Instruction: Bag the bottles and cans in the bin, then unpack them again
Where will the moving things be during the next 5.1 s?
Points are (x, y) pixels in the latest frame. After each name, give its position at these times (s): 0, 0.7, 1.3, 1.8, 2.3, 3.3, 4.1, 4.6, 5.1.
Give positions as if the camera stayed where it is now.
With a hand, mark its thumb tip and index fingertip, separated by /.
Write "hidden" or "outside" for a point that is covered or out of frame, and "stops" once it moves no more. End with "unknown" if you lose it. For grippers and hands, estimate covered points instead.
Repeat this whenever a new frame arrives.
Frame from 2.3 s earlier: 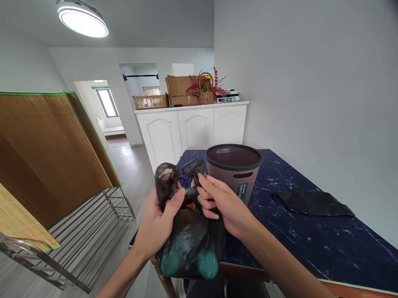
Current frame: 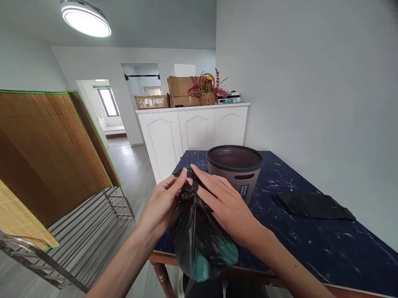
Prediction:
black plastic bag of bottles and cans: (200, 236) (195, 227) (197, 232) (249, 264) (342, 177) (289, 163) (283, 162) stops
empty black bin liner: (313, 205) (313, 205) (313, 205) (313, 205) (313, 205) (313, 205) (293, 161) (300, 158) (319, 131)
left hand: (189, 171)/(192, 179) (165, 178)/(168, 185) (171, 177)/(174, 185) (159, 180)/(172, 184) (194, 203)/(192, 208) (194, 205)/(192, 211) unknown
right hand: (205, 197)/(185, 185) (236, 211)/(224, 213) (182, 212)/(191, 209) (241, 222)/(255, 231) (363, 147)/(366, 150) (268, 166)/(270, 165) (290, 215)/(285, 210) (315, 207)/(306, 206) (309, 196)/(292, 195)

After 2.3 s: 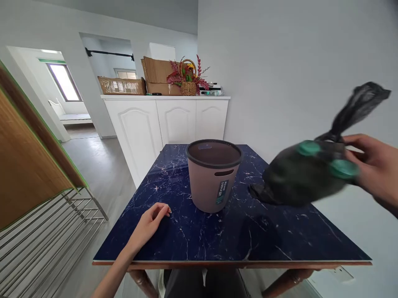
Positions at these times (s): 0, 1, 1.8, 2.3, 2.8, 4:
black plastic bag of bottles and cans: (306, 172) (263, 158) (258, 158) stops
empty black bin liner: (264, 195) (264, 195) (272, 182) (275, 192) (276, 192) (327, 165)
right hand: (326, 146)/(326, 149) (245, 162)/(247, 161) (263, 207)/(259, 202) (283, 200)/(276, 198) (280, 191)/(266, 190) (300, 224)/(303, 191)

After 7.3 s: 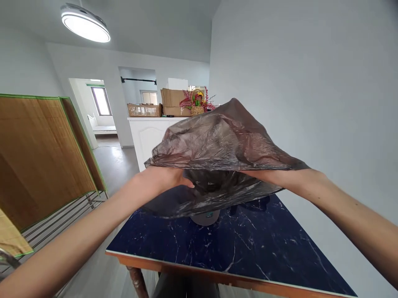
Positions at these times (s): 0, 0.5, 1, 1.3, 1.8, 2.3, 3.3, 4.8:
mauve waste bin with dark rim: (206, 203) (206, 203) (206, 203) (206, 203) (206, 203) (206, 203) (206, 203) (228, 210)
empty black bin liner: (218, 157) (207, 168) (202, 188) (205, 193) (205, 191) (208, 191) (206, 194) (231, 208)
left hand: (195, 178)/(197, 160) (189, 178)/(201, 149) (186, 188)/(198, 160) (187, 189)/(195, 159) (194, 162)/(196, 155) (190, 165)/(194, 174) (196, 202)/(196, 213) (172, 209)/(168, 224)

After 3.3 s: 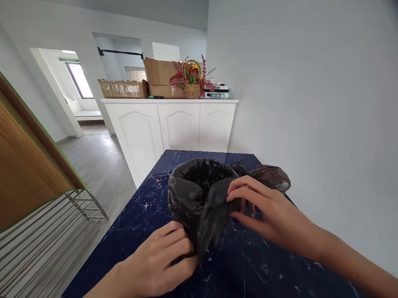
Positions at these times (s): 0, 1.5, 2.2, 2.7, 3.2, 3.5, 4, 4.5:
mauve waste bin with dark rim: (204, 207) (233, 225) (279, 225) (313, 225) stops
empty black bin liner: (204, 200) (235, 217) (277, 218) (313, 219) stops
left hand: (189, 252)/(191, 272) (156, 236)/(151, 255) (157, 239)/(153, 255) (171, 229)/(167, 241) (180, 196)/(177, 203) (181, 197)/(179, 201) (175, 192)/(173, 198) (173, 188)/(170, 197)
right hand: (234, 209)/(226, 203) (242, 252)/(248, 252) unknown

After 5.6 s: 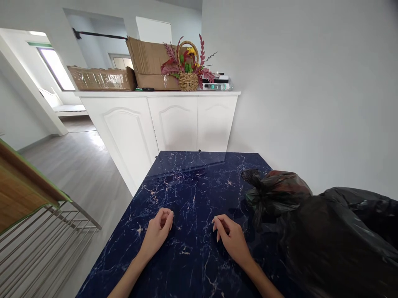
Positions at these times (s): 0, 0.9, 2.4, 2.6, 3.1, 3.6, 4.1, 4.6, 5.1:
black plastic bag of bottles and cans: (279, 192) (279, 192) (266, 187) (253, 187) (193, 204) (194, 203) (196, 206) (196, 206) (198, 209)
left hand: (174, 213)/(172, 220) (175, 217)/(174, 225) (179, 217)/(178, 225) (180, 217)/(178, 225) (185, 229)/(186, 218) (186, 231)/(189, 221) (192, 241)/(191, 215) (191, 241)/(192, 216) (171, 218)/(171, 220)
right hand: (216, 218)/(213, 226) (214, 220)/(212, 229) (243, 208)/(243, 203) (235, 211)/(232, 208) (206, 239)/(198, 232) (212, 229)/(205, 223) (217, 229)/(210, 223) (210, 234)/(207, 229) (225, 222)/(226, 223)

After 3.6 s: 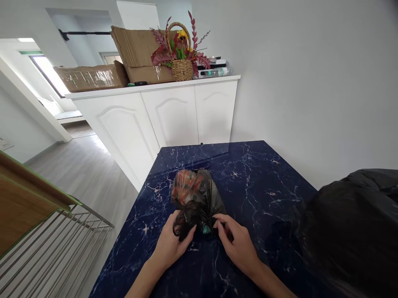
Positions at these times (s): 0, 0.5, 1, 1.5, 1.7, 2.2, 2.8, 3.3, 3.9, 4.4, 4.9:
black plastic bag of bottles and cans: (198, 199) (200, 202) (200, 203) (202, 206) stops
left hand: (191, 227)/(193, 217) (198, 238)/(195, 211) (197, 238)/(196, 212) (175, 216)/(174, 217) (165, 212)/(166, 211) (179, 216)/(179, 216) (155, 213)/(155, 206) (189, 230)/(196, 232) (193, 229)/(192, 237) (198, 232)/(201, 224) (199, 234)/(202, 224)
right hand: (218, 225)/(211, 218) (224, 225)/(216, 218) (216, 229)/(214, 225) (232, 216)/(233, 217) (239, 212)/(239, 211) (231, 216)/(230, 218) (246, 209)/(247, 203) (225, 230)/(218, 224) (217, 245)/(202, 239) (221, 236)/(210, 233) (225, 226)/(219, 223)

